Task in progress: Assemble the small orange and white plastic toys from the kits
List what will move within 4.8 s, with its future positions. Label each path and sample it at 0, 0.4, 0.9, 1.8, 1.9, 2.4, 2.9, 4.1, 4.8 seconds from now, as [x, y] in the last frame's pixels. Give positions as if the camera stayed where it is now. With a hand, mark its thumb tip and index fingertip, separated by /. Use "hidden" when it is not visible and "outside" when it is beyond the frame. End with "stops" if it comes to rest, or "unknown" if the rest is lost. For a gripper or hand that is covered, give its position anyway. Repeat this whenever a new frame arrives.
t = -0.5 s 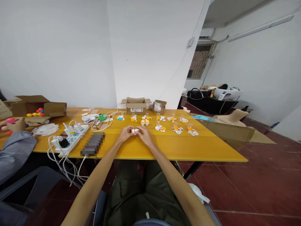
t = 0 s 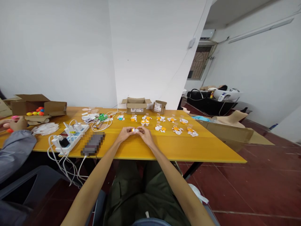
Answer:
right hand: [136, 132]/[134, 130] [136, 133]/[135, 130] [135, 131]/[135, 131] [135, 130]/[134, 133] [135, 129]/[135, 135] [135, 128]/[137, 137] [135, 128]/[136, 133] stops

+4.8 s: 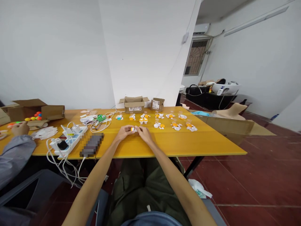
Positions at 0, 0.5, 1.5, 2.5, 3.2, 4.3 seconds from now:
right hand: [134, 127]/[136, 133] [135, 127]/[135, 130] [133, 130]/[133, 126] [131, 135]/[131, 126] [132, 134]/[134, 129] [134, 129]/[133, 131]

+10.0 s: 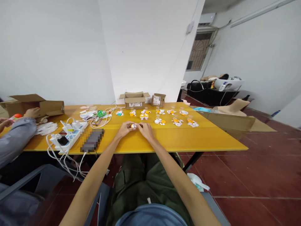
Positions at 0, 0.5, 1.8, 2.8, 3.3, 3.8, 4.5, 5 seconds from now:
small orange and white plastic toy: [133, 126] [134, 125] [133, 124] [132, 125] [132, 124] [131, 124] [130, 123] [134, 117]
left hand: [136, 129]/[135, 125] [136, 127]/[135, 124] [136, 126]/[134, 123] [135, 129]/[134, 125] [134, 128]/[133, 123] [134, 125]/[131, 122] [132, 126]/[132, 123] [136, 122]/[133, 118]
right hand: [134, 125]/[135, 128] [135, 123]/[136, 129] [134, 125]/[135, 128] [134, 130]/[131, 123] [134, 129]/[131, 123] [133, 129]/[131, 126] [133, 128]/[128, 124] [144, 131]/[141, 129]

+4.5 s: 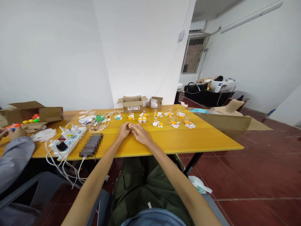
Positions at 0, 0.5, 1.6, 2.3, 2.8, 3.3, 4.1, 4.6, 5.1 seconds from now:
small orange and white plastic toy: [129, 127] [133, 121] [136, 120] stops
bunch of small white toy parts: [158, 124] [158, 124] [157, 125] [152, 127] [138, 133] [139, 133] stops
left hand: [131, 129]/[131, 126] [135, 125]/[132, 121] [134, 128]/[132, 122] [134, 128]/[132, 124] [132, 124]/[132, 124] [139, 130]/[138, 126] [133, 131]/[138, 125] [135, 132]/[139, 132] [135, 132]/[138, 133]
right hand: [132, 132]/[127, 127] [143, 135]/[140, 132] [149, 123]/[152, 119] [147, 129]/[147, 124] [132, 136]/[131, 130] [138, 129]/[139, 126] [141, 131]/[140, 132] stops

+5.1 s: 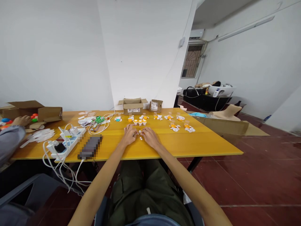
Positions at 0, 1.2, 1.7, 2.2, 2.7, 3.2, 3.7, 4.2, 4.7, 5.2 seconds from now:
left hand: [134, 135]/[138, 135] [134, 134]/[140, 131] [134, 134]/[139, 133] [133, 134]/[139, 133] [134, 134]/[139, 133] [134, 134]/[139, 133] [135, 133]/[139, 132] [137, 135]/[141, 134] [141, 138]/[145, 137] [142, 139]/[148, 138]
right hand: [140, 134]/[139, 135] [147, 132]/[145, 133] [141, 135]/[140, 135] [143, 133]/[142, 131] [145, 136]/[144, 135] [144, 137]/[144, 137] [141, 138]/[140, 139] [142, 139]/[140, 140] [147, 140]/[144, 142] [150, 138]/[149, 140]

